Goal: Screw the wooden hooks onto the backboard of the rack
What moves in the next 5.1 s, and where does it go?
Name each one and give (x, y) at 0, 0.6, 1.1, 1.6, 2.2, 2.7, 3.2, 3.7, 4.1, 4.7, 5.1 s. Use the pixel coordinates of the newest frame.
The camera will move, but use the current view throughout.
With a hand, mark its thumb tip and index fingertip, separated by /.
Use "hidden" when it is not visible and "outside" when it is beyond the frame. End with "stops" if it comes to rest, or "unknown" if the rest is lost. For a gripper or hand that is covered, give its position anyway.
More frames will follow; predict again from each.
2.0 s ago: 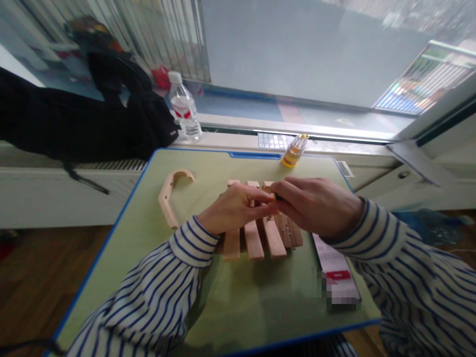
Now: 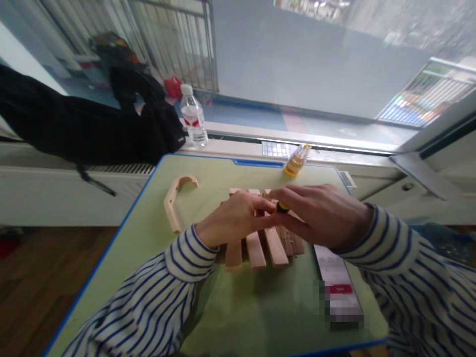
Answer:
left hand: (281, 220)/(274, 224) (282, 220)/(276, 226) (282, 222)/(280, 219) (281, 220)/(275, 222) (281, 220)/(282, 222) (278, 222)/(280, 220) (278, 220)/(281, 226) (280, 220)/(280, 224) (277, 221)/(280, 222) (279, 222)/(285, 220) (281, 220)/(278, 219)
right hand: (277, 219)/(274, 207) (277, 216)/(279, 215) (276, 212)/(281, 210) (282, 216)/(280, 211) (279, 215)/(283, 212) (283, 221)/(278, 212) (281, 215)/(284, 215) (275, 221)/(281, 212) (281, 217)/(279, 214) (278, 214)/(283, 215) (285, 218)/(280, 207)

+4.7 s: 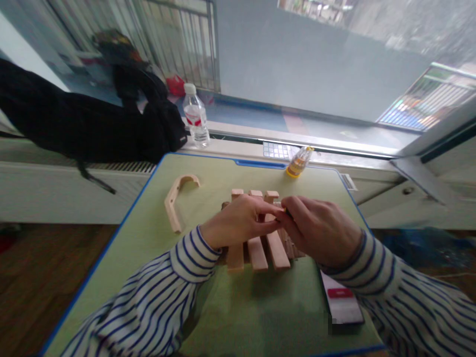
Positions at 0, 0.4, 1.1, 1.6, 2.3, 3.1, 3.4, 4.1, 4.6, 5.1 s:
left hand: (282, 225)/(288, 222) (284, 222)/(281, 221) (281, 221)/(288, 221) (286, 223)/(285, 214) (281, 224)/(280, 223) (263, 197)/(268, 193) (262, 197)/(267, 192) (286, 225)/(285, 223) (284, 222)/(282, 226) (291, 222)/(287, 222)
right hand: (281, 216)/(286, 217) (289, 220)/(283, 209) (281, 215)/(288, 214) (285, 218)/(285, 207) (283, 219)/(285, 213) (284, 224)/(287, 222) (284, 224)/(288, 222) (283, 220)/(284, 212) (280, 216)/(285, 215) (285, 219)/(288, 213)

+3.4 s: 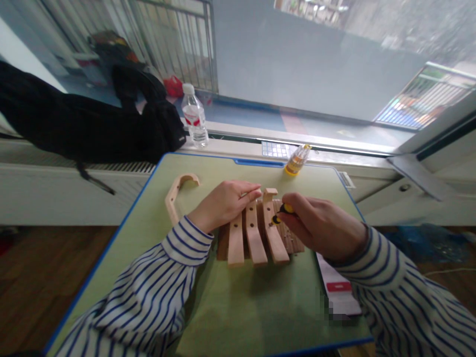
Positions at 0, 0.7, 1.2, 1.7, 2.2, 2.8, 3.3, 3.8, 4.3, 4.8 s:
small black and yellow screwdriver: (283, 211) (283, 204) (283, 203) (288, 205) (284, 205) (288, 203) (285, 207) (284, 205) (284, 207) (288, 206)
left hand: (262, 194)/(266, 189) (285, 221)/(284, 218) (283, 217)/(281, 221) (290, 217)/(286, 218) (286, 217)/(287, 218) (286, 217)/(284, 219) (284, 217)/(282, 222) (281, 219)/(283, 221) (286, 219)/(282, 221) (283, 219)/(286, 222)
right hand: (283, 218)/(287, 216) (282, 215)/(283, 207) (279, 211)/(284, 210) (284, 213)/(287, 208) (283, 213)/(286, 211) (283, 208)/(289, 210) (285, 213)/(283, 211) (279, 210)/(285, 211) (284, 215)/(285, 209) (283, 212)/(286, 211)

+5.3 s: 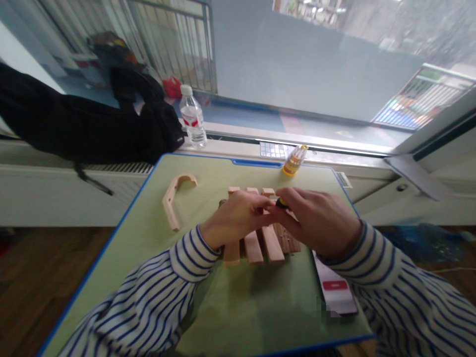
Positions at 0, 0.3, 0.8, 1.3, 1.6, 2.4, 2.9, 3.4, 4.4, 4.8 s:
small black and yellow screwdriver: (281, 204) (279, 205) (281, 206) (284, 204) (281, 205) (273, 215) (274, 215) (280, 206) (280, 203) (276, 203)
left hand: (283, 217)/(278, 219) (280, 218)/(278, 219) (278, 218)/(275, 225) (282, 217)/(282, 217) (281, 219)/(282, 217) (260, 194)/(266, 184) (258, 194)/(262, 190) (280, 218)/(279, 219) stops

